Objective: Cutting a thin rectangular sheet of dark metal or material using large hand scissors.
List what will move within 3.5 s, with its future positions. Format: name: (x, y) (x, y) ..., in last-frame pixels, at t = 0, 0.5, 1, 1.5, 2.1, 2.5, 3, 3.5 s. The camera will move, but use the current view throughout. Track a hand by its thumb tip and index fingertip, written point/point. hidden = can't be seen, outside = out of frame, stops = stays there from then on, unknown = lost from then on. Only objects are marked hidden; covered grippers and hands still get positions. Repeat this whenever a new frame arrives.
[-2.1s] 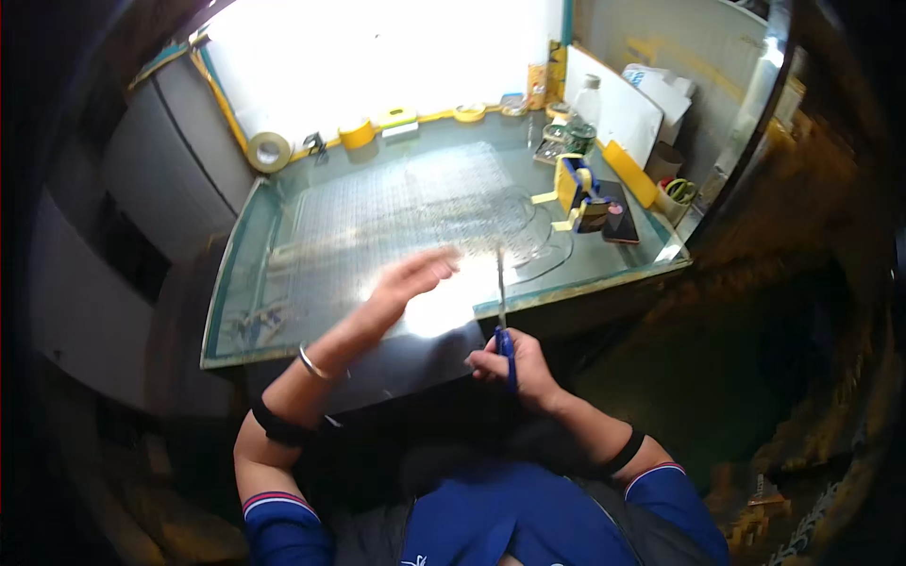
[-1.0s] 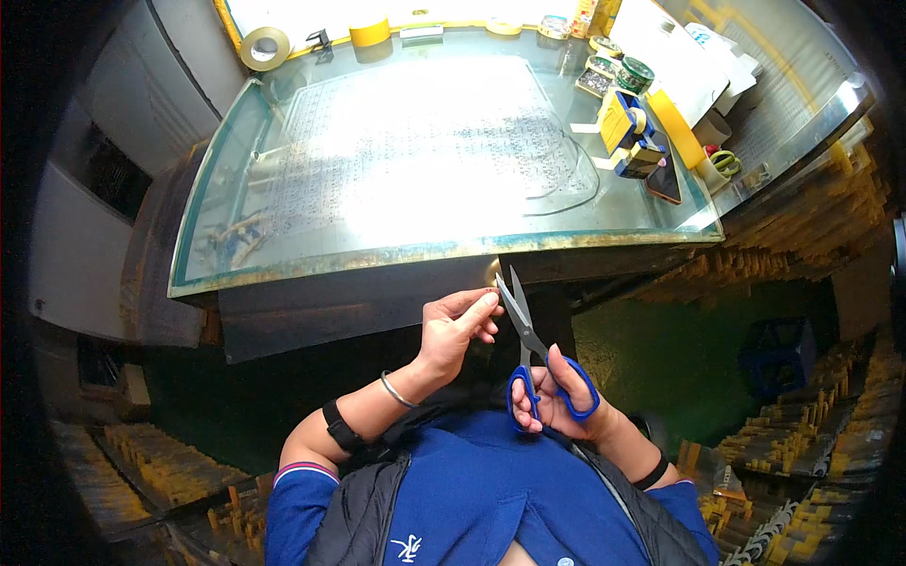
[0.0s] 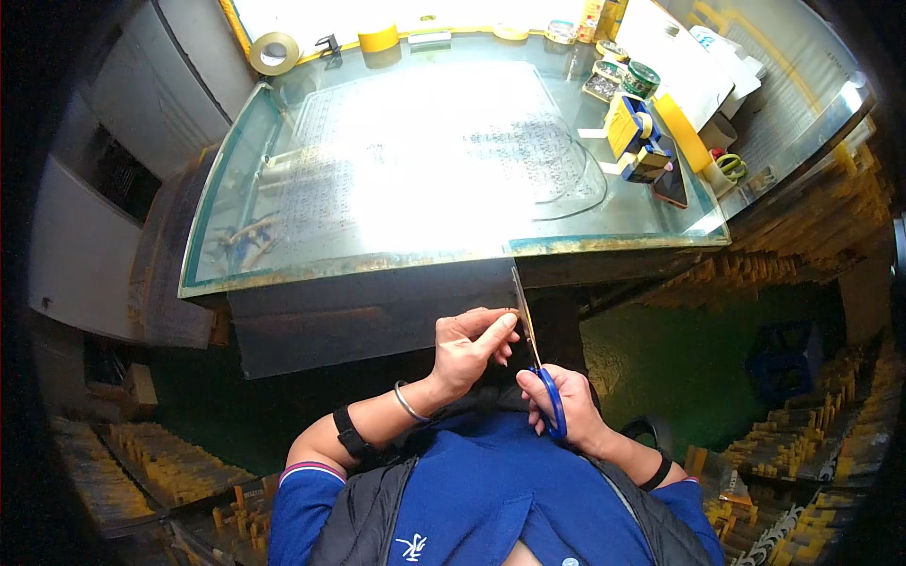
clear plastic film sheet: (385, 231) (389, 242) (392, 247) (395, 252) (395, 249) (377, 216) (373, 217) (378, 224)
left hand: (510, 319)/(517, 315) (513, 342)/(520, 339) (517, 359)/(522, 355) (521, 373)/(527, 367) (519, 375)/(527, 367) (487, 313)/(496, 311) (469, 301)/(481, 315) (489, 307)/(494, 316)
right hand: (522, 375)/(529, 399) (523, 375)/(530, 395) (525, 369)/(529, 392) (534, 356)/(530, 382) (531, 355)/(532, 385) (540, 372)/(552, 392) (535, 381)/(545, 398) (531, 379)/(542, 402)

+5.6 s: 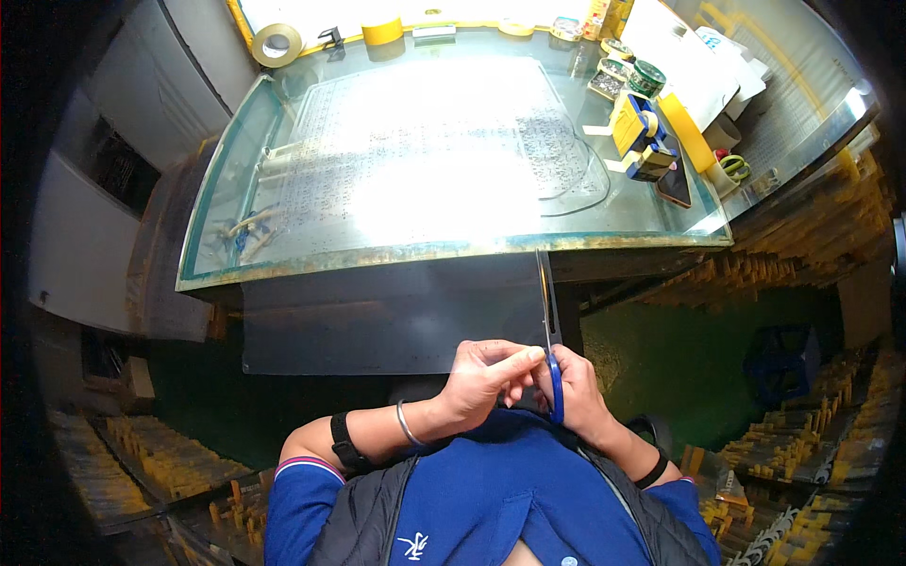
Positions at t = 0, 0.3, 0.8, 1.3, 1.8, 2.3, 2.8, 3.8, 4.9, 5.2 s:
blue-handled scissors: (549, 335) (552, 332) (552, 322) (550, 316) (581, 325) (616, 286) (601, 285) (581, 292) (668, 298) (648, 289)
clear plastic film sheet: (402, 232) (408, 236) (412, 239) (414, 243) (402, 209) (330, 203) (228, 243) (253, 205) (375, 185) (379, 184)
left hand: (534, 351)/(539, 365) (541, 361)/(546, 375) (543, 363)/(548, 375) (546, 363)/(554, 374) (515, 322)/(521, 335) (275, 375)/(284, 391) (240, 335)/(233, 320) (224, 308)/(228, 279) (270, 310)/(274, 303) (326, 306)/(325, 287)
right hand: (534, 363)/(542, 376) (533, 354)/(545, 373) (531, 346)/(547, 365) (527, 346)/(548, 361) (563, 338)/(556, 359) (590, 301)/(580, 307) (576, 307)/(568, 314) (560, 314)/(556, 322) (642, 302)/(621, 308) (626, 296)/(605, 303)

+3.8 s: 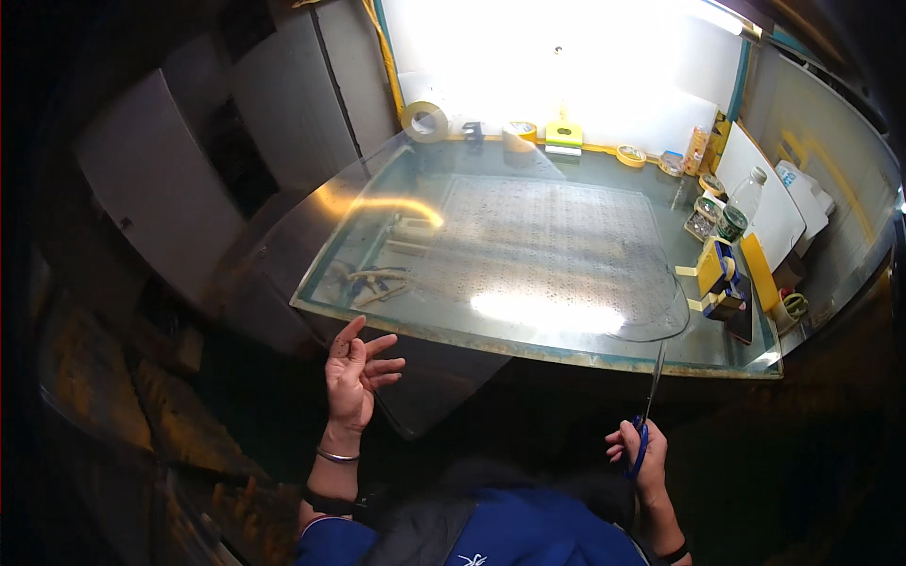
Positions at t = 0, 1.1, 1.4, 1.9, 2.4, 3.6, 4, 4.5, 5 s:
blue-handled scissors: (647, 408) (714, 419) (700, 410) (701, 411) (698, 366) (685, 298) (681, 297) (678, 297) (709, 381)
clear plastic film sheet: (403, 269) (501, 284) (509, 286) (552, 250) (524, 254) (527, 242) (527, 242) (527, 242) hidden
clear plastic film sheet: hidden hidden hidden hidden hidden (294, 275) (297, 269) (264, 265) (488, 278)
left hand: (354, 340)/(363, 319) (383, 357)/(387, 352) (442, 371)/(442, 355) (436, 272)/(442, 264) (480, 317)/(464, 283) (322, 331)/(319, 333) (320, 330)/(320, 329) (296, 249)/(300, 241) (412, 400)/(420, 398)
right hand: (626, 422)/(621, 429) (693, 421)/(676, 424) (681, 414)/(664, 418) (681, 417)/(670, 421) (674, 374)/(668, 378) (666, 296)/(661, 307) (663, 300)/(659, 310) (660, 299)/(656, 307) (684, 382)/(674, 383)

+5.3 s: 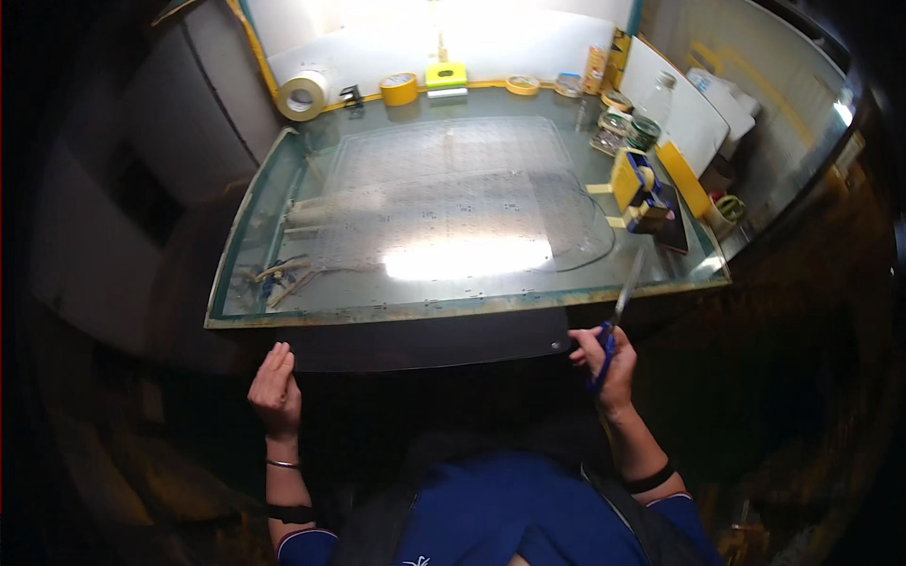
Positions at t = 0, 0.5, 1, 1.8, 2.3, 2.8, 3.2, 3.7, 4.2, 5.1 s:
blue-handled scissors: (616, 318) (600, 334) (570, 385) (560, 396) (558, 390) (554, 390) (556, 389) (557, 383) (562, 378) (553, 389)
clear plastic film sheet: (432, 255) (442, 252) (439, 248) (438, 265) (429, 266) (423, 282) (421, 290) (422, 298) (422, 291) (409, 269)
left hand: (286, 365)/(290, 355) (530, 360)/(540, 360) (539, 338)/(545, 333) (544, 347)/(550, 346) (538, 357)/(545, 355) (536, 379)/(544, 376) (537, 395)/(544, 395) (540, 407)/(547, 405) (538, 406)/(545, 404) (498, 348)/(506, 359)
right hand: (582, 333)/(586, 336) (578, 351)/(574, 357) (591, 389)/(548, 433) (550, 414)/(549, 440) (546, 411)/(548, 434) (542, 410)/(546, 434) (543, 408)/(546, 428) (547, 400)/(545, 422) (549, 398)/(551, 423) (553, 415)/(562, 430)

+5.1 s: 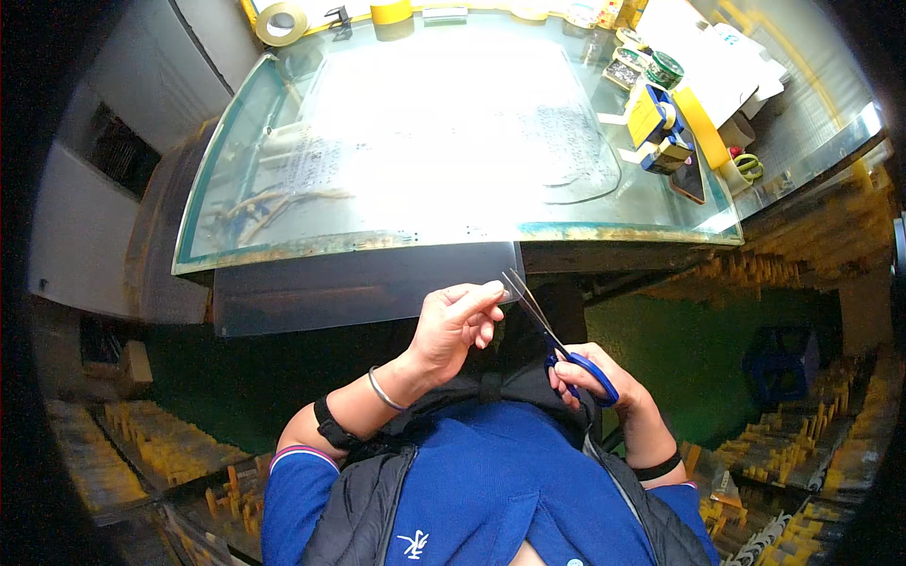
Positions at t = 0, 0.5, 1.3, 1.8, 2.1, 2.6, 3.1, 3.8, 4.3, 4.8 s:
blue-handled scissors: (551, 337) (546, 343) (544, 339) (547, 329) (549, 330) (555, 326) (557, 317) (558, 311) (603, 223) (562, 216)
clear plastic film sheet: (389, 191) (391, 196) (394, 207) (398, 213) (399, 216) (402, 220) (407, 223) (414, 221) (406, 205) (332, 171)
left hand: (492, 287)/(500, 299) (505, 291)/(507, 300) (520, 305)/(521, 316) (530, 323)/(533, 337) (533, 328)/(536, 339) (542, 343)/(542, 360) (549, 348)/(550, 363) (555, 346)/(558, 363) (498, 357)/(502, 368) outside/(449, 2)
right hand: (551, 367)/(558, 384) (536, 372)/(548, 396) (527, 368)/(552, 387) (530, 357)/(547, 374) (532, 359)/(549, 373) (539, 352)/(549, 364) (535, 345)/(552, 358) (536, 340)/(554, 354) (576, 234)/(594, 210) (506, 268)/(519, 264)

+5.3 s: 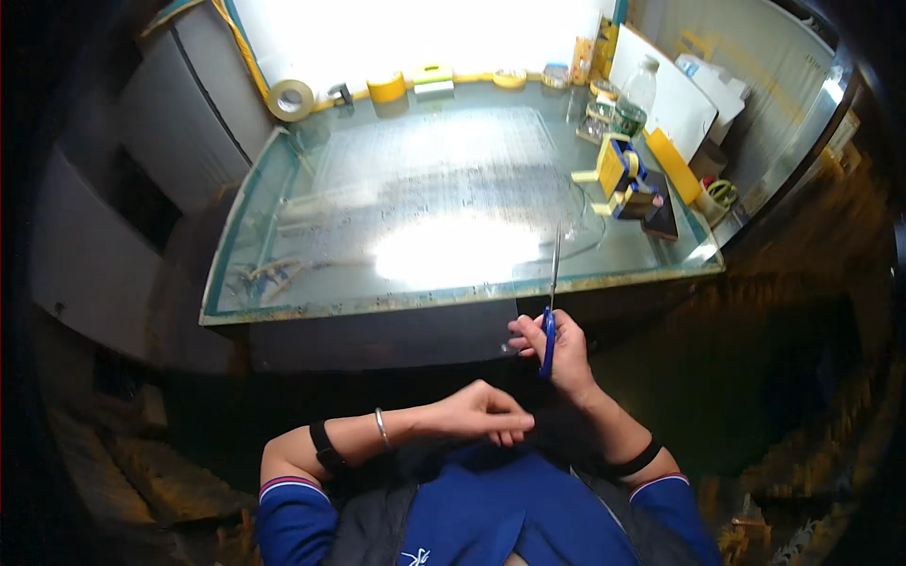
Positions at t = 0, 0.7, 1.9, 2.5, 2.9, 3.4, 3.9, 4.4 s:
blue-handled scissors: (551, 301) (548, 374) (537, 385) (538, 375) (539, 374) (542, 367) (550, 366) (540, 390)
clear plastic film sheet: (396, 248) (416, 255) (404, 267) (403, 283) (405, 288) (408, 290) (403, 275) (390, 261)
left hand: (526, 425)/(524, 432) (513, 330)/(522, 329) (514, 353)/(522, 351) (521, 382)/(529, 376) (522, 390)/(531, 385) (525, 399)/(532, 401) (513, 386)/(522, 383) (477, 339)/(488, 348)
right hand: (524, 319)/(531, 325) (573, 377)/(533, 425) (525, 404)/(536, 428) (524, 397)/(528, 416) (527, 396)/(526, 413) (533, 383)/(531, 411) (536, 383)/(539, 411) (536, 413)/(551, 430)

